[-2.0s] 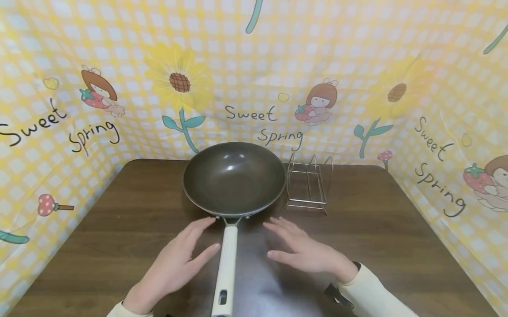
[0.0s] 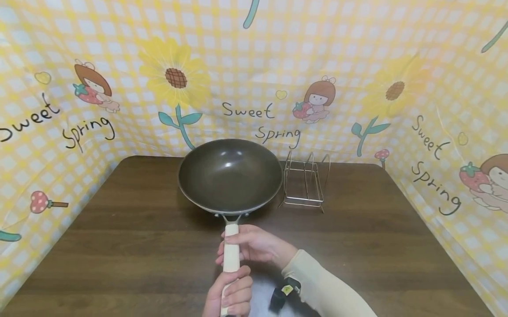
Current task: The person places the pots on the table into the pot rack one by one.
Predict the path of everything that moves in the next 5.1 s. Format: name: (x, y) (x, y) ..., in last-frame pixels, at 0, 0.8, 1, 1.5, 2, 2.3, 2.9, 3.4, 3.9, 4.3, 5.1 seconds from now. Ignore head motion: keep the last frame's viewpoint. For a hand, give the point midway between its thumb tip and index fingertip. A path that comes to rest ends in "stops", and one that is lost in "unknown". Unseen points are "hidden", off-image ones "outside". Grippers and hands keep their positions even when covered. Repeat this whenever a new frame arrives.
white frying pan with dark interior: (230, 178) (244, 134) (251, 127) (273, 104) (286, 101) (285, 104) (320, 105) (316, 111) (328, 117) (328, 122) (331, 131)
left hand: (227, 273) (249, 279) (255, 279) (276, 279) (297, 281) (305, 274) (319, 269) (319, 267) (325, 265) stops
right hand: (217, 239) (225, 223) (230, 222) (252, 212) (272, 207) (278, 204) (298, 202) (301, 206) (307, 206) (308, 208) (309, 210)

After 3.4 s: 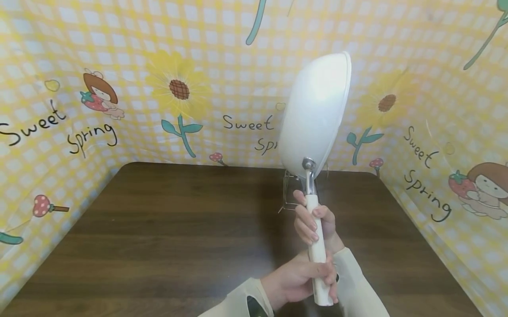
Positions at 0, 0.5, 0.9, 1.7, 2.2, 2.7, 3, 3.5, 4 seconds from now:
white frying pan with dark interior: (314, 120) (325, 126) (325, 130) (328, 139) (324, 143) (319, 150) (321, 152) (324, 156) (324, 156)
left hand: (318, 267) (324, 265) (321, 264) (324, 264) (318, 268) (319, 274) (319, 277) stops
right hand: (300, 209) (306, 209) (307, 211) (307, 213) (303, 219) (301, 224) (303, 227) (304, 229) (302, 232)

